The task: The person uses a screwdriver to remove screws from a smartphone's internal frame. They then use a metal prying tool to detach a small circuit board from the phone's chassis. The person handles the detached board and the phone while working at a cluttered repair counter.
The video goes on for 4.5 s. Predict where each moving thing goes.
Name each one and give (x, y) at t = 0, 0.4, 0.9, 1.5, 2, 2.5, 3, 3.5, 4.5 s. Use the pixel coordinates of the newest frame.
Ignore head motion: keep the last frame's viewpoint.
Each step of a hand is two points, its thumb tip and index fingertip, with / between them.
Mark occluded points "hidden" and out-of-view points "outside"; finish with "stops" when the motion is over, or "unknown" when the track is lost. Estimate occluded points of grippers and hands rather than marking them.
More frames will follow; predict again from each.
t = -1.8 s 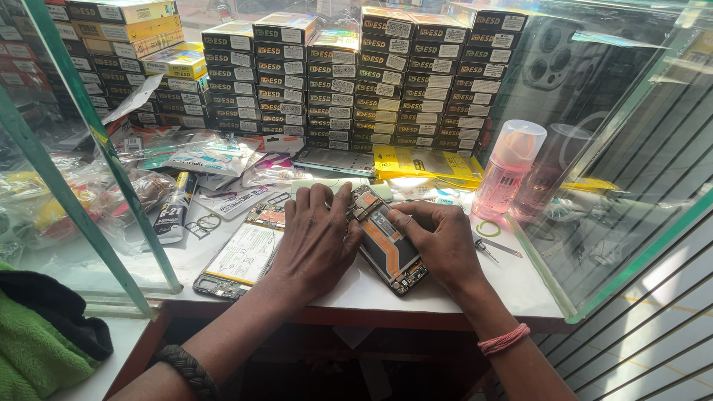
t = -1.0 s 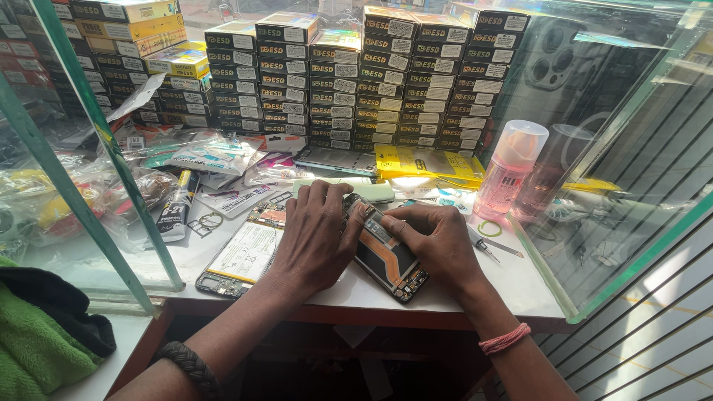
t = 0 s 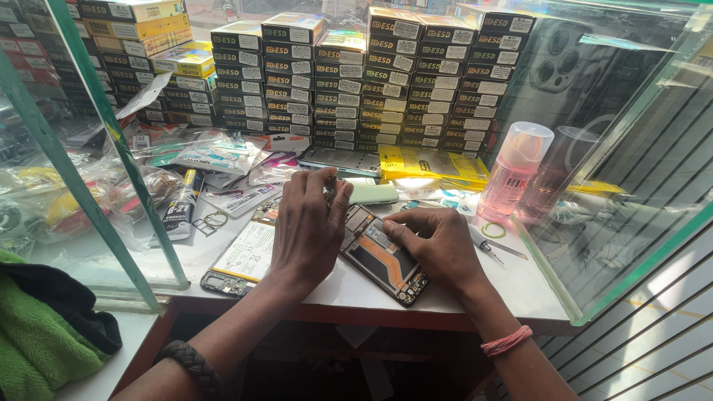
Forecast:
small circuit board: (333, 192) (337, 199) (374, 217) (374, 220) (377, 220) (379, 217) (381, 214) (377, 221) (375, 206)
left hand: (347, 188)/(331, 174) (355, 196)/(332, 168) (392, 247)/(377, 182) (363, 209)/(360, 213) (363, 212)/(363, 211) (364, 214)/(362, 211) (374, 224)/(366, 213) (370, 214)/(367, 222) (358, 203)/(360, 213)
right hand: (388, 227)/(387, 221) (391, 223)/(393, 219) (393, 220)/(392, 214) (394, 220)/(396, 215) (396, 218)/(396, 214) (402, 216)/(398, 213) (402, 216)/(399, 211) (395, 225)/(393, 217) (471, 187)/(457, 183)

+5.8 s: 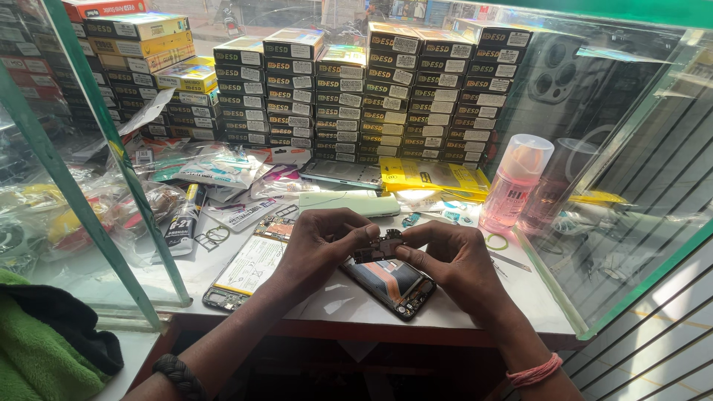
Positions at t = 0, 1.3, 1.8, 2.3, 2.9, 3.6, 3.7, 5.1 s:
small circuit board: (380, 245) (388, 229) (388, 246) (392, 248) (394, 239) (387, 233) stops
left hand: (374, 231)/(372, 236) (390, 269)/(385, 245) (376, 244)/(381, 229) (378, 242)/(381, 235) (376, 252)/(376, 233) (372, 245)/(373, 229) (374, 247)/(375, 233) (369, 240)/(370, 224)
right hand: (400, 254)/(397, 244) (392, 261)/(393, 220) (396, 259)/(394, 241) (395, 262)/(392, 227) (400, 253)/(399, 217) (415, 243)/(410, 224) (414, 242)/(409, 225) (410, 247)/(408, 235)

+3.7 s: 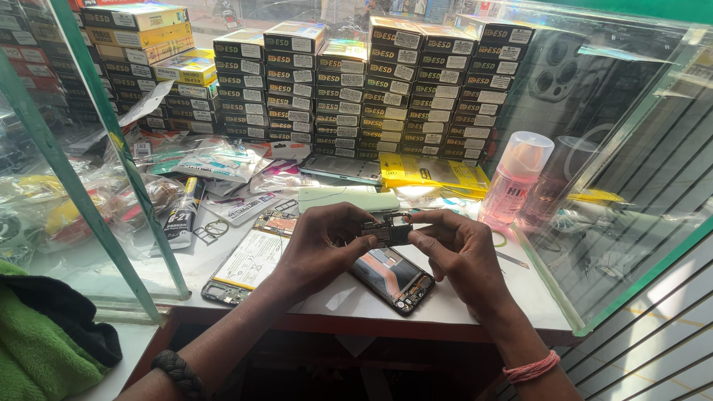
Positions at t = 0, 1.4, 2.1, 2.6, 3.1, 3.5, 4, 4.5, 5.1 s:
small circuit board: (388, 228) (385, 228) (383, 224) (379, 222) (377, 230) (376, 228) (373, 218) (373, 231) (376, 235)
thin metal prying tool: hidden hidden hidden (446, 245) (438, 243) (438, 231) (419, 233) (395, 234) (392, 243)
left hand: (374, 241)/(375, 227) (369, 235)/(370, 219) (367, 227)/(372, 213) (356, 231)/(370, 214) (368, 227)/(365, 203) (367, 226)/(365, 205) (366, 233)/(353, 207) (368, 233)/(370, 214) (370, 236)/(372, 216)
right hand: (414, 237)/(409, 220) (410, 242)/(408, 230) (406, 244)/(408, 230) (482, 231)/(482, 222) (446, 251)/(455, 247) (442, 233)/(454, 235) (453, 255)/(448, 236) (394, 247)/(391, 226) (399, 254)/(398, 243)

